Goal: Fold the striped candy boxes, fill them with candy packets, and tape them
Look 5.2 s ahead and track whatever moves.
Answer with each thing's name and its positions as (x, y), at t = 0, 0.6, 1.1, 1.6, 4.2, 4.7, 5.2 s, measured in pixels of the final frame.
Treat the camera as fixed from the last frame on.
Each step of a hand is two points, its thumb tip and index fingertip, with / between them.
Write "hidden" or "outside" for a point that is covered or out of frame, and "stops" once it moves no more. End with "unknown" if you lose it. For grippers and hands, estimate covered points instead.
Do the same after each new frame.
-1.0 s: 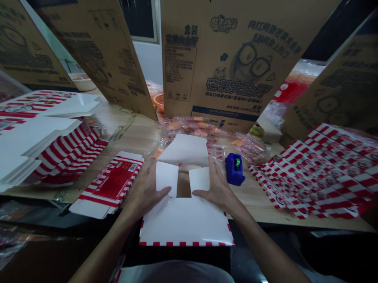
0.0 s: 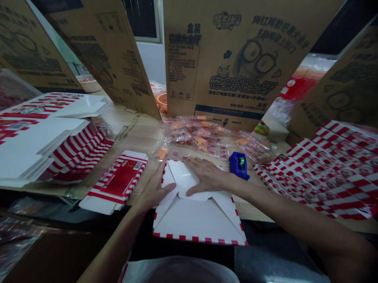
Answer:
large red-striped box with white interior: (196, 204) (197, 208) (195, 225) (189, 145) (190, 158) stops
stack of small striped candy boxes: (348, 149) (348, 149) (348, 149) (348, 149) (348, 149) outside outside
right hand: (187, 196)/(180, 161) (191, 194)/(185, 162) (195, 179)/(195, 171) (253, 185)/(239, 165) outside outside outside

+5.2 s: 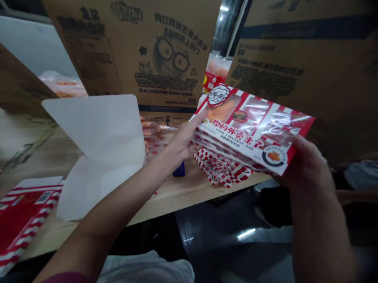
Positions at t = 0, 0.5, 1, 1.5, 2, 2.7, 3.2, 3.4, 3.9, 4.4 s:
large red-striped box with white interior: (103, 169) (103, 169) (103, 169) (103, 169) (103, 169) (103, 169) (103, 169) (103, 169) (103, 169) (114, 189)
stack of small striped candy boxes: (248, 134) (192, 204) (194, 199) (198, 181) (191, 184) (190, 184) (185, 185) (185, 185) (190, 189) (89, 141)
left hand: (205, 114)/(211, 120) (178, 199)/(170, 179) (181, 217)/(163, 183) (179, 202)/(167, 169) (179, 209)/(165, 175) (179, 199)/(165, 175) (181, 201)/(164, 175) (182, 204)/(165, 174) (172, 237)/(159, 195) (131, 238)/(130, 211)
right hand: (287, 135)/(278, 136) (215, 190)/(210, 170) (212, 182)/(209, 168) (224, 192)/(223, 166) (227, 180)/(208, 172) (221, 174)/(202, 173) (202, 201)/(188, 166) (202, 195)/(187, 167) (203, 194)/(193, 167) (107, 174)/(110, 124)

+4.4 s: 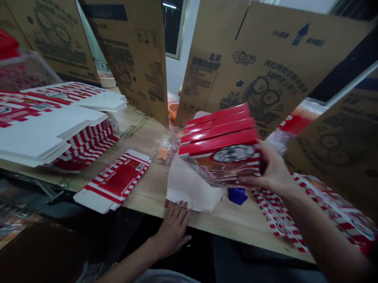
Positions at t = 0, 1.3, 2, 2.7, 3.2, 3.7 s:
large red-striped box with white interior: (192, 185) (195, 178) (204, 172) stops
stack of small striped candy boxes: (220, 145) (188, 186) (196, 182) stops
stack of small striped candy boxes: (325, 208) (325, 208) (325, 208) (325, 207) (347, 218) (269, 226)
left hand: (187, 237)/(192, 211) (188, 209)/(182, 207) (254, 252)/(245, 249) (331, 182)/(318, 178) (329, 184)/(311, 180) (261, 244)/(246, 205)
right hand: (238, 178)/(244, 139) (194, 200)/(196, 171) (328, 206)/(358, 203) (364, 223)/(355, 230) outside (304, 257)/(293, 226)

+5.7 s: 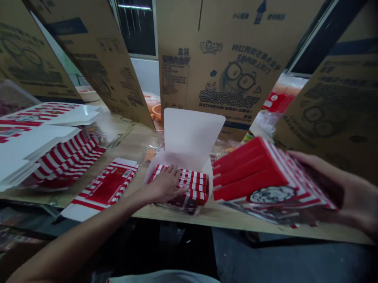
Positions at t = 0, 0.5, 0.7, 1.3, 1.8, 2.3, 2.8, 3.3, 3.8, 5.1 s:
stack of small striped candy boxes: (182, 187) (183, 195) (182, 197) (182, 197) (181, 195) (181, 195) (183, 198) (182, 198) (182, 199) (178, 198)
stack of small striped candy boxes: (269, 182) (186, 151) (183, 158) (181, 156) (177, 155) (175, 155) (178, 161) (176, 160) (179, 161) (173, 162)
left hand: (187, 188)/(181, 173) (176, 206)/(182, 183) (178, 217)/(181, 185) (176, 226)/(179, 186) (176, 223)/(180, 187) (174, 224)/(180, 187) (175, 223)/(180, 188) (176, 219)/(179, 187) (176, 219)/(179, 190) (174, 217)/(177, 195)
right hand: (300, 209)/(290, 155) (197, 162)/(185, 129) (195, 163)/(180, 136) (189, 161)/(180, 137) (187, 163)/(176, 137) (186, 166)/(175, 140) (188, 170)/(180, 144) (154, 144)/(158, 142) (154, 145)/(161, 149) (157, 163)/(156, 154)

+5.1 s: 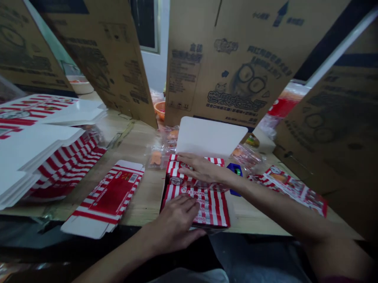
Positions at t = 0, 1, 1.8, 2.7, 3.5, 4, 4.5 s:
stack of small striped candy boxes: (195, 169) (205, 169) (200, 170) (206, 169) (204, 170) (202, 175) (202, 175)
left hand: (202, 231)/(201, 205) (207, 171)/(206, 163) (206, 180)/(204, 164) (231, 172)/(226, 172) (223, 183)/(218, 166) (218, 190)/(217, 171) (199, 186)/(192, 170)
right hand: (179, 171)/(174, 159) (213, 176)/(207, 161) (212, 181)/(211, 162) unknown

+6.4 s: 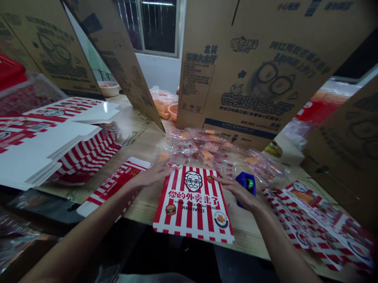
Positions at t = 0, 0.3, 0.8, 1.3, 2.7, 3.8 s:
large red-striped box with white interior: (193, 203) (191, 204) (191, 205) (193, 199) (195, 203) (192, 187)
right hand: (220, 186)/(212, 178) (214, 206)/(205, 192) (209, 238)/(207, 201) (208, 232)/(208, 207) (216, 239)/(207, 218) (211, 216)/(206, 204)

